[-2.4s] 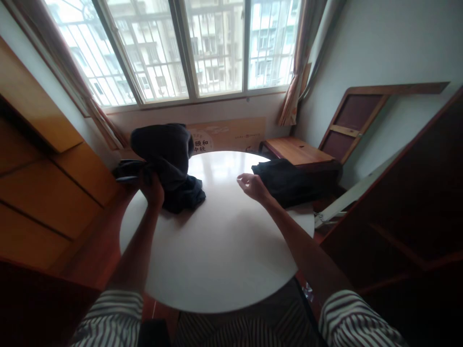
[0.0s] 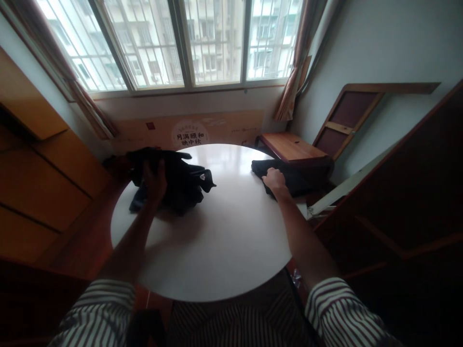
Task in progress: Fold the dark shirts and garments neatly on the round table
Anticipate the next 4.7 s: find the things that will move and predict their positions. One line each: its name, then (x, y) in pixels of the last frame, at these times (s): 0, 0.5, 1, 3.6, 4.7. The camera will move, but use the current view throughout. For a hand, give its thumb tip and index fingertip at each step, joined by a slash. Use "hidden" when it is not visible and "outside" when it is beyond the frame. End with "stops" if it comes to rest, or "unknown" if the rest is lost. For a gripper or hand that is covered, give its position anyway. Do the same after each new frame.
black polo shirt: (291, 177) (291, 178) (269, 175) (200, 188) (165, 178)
gray garment: (177, 200) (177, 200) (177, 200) (211, 219) (164, 206)
dark navy garment: (172, 176) (180, 181) (161, 183) hidden hidden
left hand: (163, 162)/(155, 158) (171, 167)/(163, 154) (200, 176)/(194, 161) (171, 163)/(170, 169) (172, 190)/(157, 166)
right hand: (262, 178)/(267, 176) (262, 177)/(267, 174) (267, 149)/(262, 158) (213, 189)/(212, 169) (175, 189)/(172, 163)

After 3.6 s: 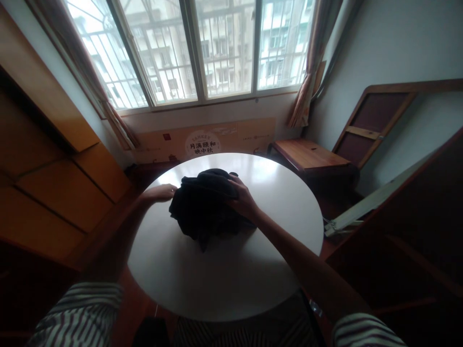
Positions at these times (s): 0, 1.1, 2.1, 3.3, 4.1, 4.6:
black polo shirt: (205, 200) (174, 188) (158, 173) stops
gray garment: (216, 231) (171, 215) hidden hidden hidden hidden
left hand: (180, 174)/(179, 180) (180, 200)/(167, 176) (195, 181)/(193, 169) (220, 224)/(218, 197) unknown
right hand: (218, 200)/(218, 180) (183, 199)/(181, 174) (230, 207)/(226, 208) (230, 225)/(230, 198) stops

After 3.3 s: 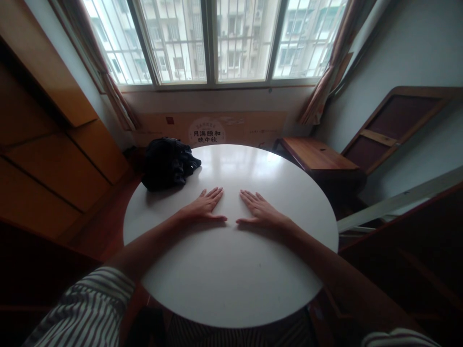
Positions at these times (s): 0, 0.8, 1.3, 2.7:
right hand: (237, 223)/(238, 194) (237, 223)/(238, 194) (237, 222)/(238, 195) (244, 204)/(255, 212)

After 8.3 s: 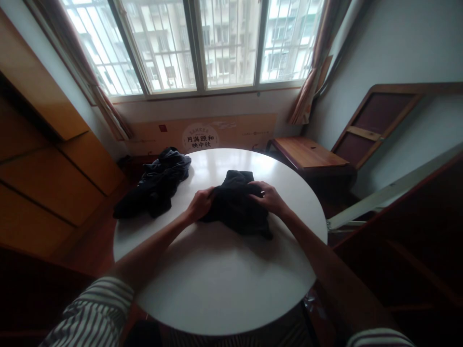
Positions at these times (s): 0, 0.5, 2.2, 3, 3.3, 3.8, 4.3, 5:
black polo shirt: (237, 203) (238, 220) (232, 197) (227, 207) (215, 166) (220, 147) (218, 215) (223, 221)
left hand: (218, 192)/(221, 193) (191, 176)/(193, 174) (207, 190)/(201, 173) (178, 215)/(176, 213) (118, 149)/(126, 154) (148, 127)/(145, 118) (155, 227)/(163, 221) (195, 194)/(202, 192)
right hand: (246, 196)/(248, 185) (271, 172)/(273, 164) (273, 173)/(271, 166) (291, 147)/(295, 145) (351, 83)/(347, 76) (325, 81)/(329, 73) (289, 238)/(282, 230) (268, 250)/(268, 251)

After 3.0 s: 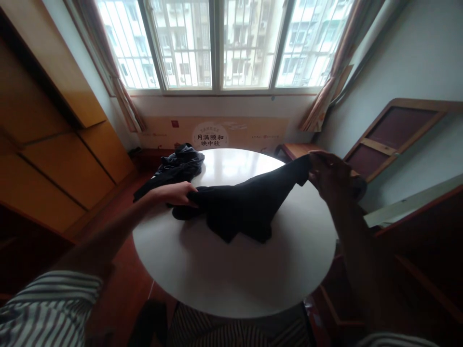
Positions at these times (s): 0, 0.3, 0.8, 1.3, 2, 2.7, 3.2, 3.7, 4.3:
black polo shirt: (242, 204) (238, 165) (241, 147) (233, 211) (238, 216) (250, 241) (241, 207) (247, 207) (233, 186)
left hand: (195, 207)/(193, 205) (154, 141)/(157, 146) (177, 123)/(175, 115) (175, 215)/(181, 211) (210, 190)/(217, 189) (217, 217)/(206, 225) (239, 210)/(237, 206) (162, 154)/(164, 152) (223, 236)/(227, 209)
right hand: (310, 154)/(313, 152) (379, 100)/(376, 94) (351, 95)/(357, 88) (301, 238)/(293, 231) (282, 246)/(280, 248) (239, 195)/(248, 195) (285, 129)/(281, 136) unknown

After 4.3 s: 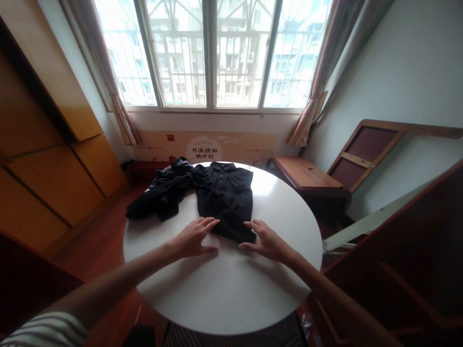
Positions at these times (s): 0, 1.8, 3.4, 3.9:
black polo shirt: (226, 198) (221, 232) (228, 235) (230, 239)
right hand: (241, 241)/(241, 228) (272, 273)/(263, 276) (281, 185)/(282, 186) (267, 232)/(262, 225)

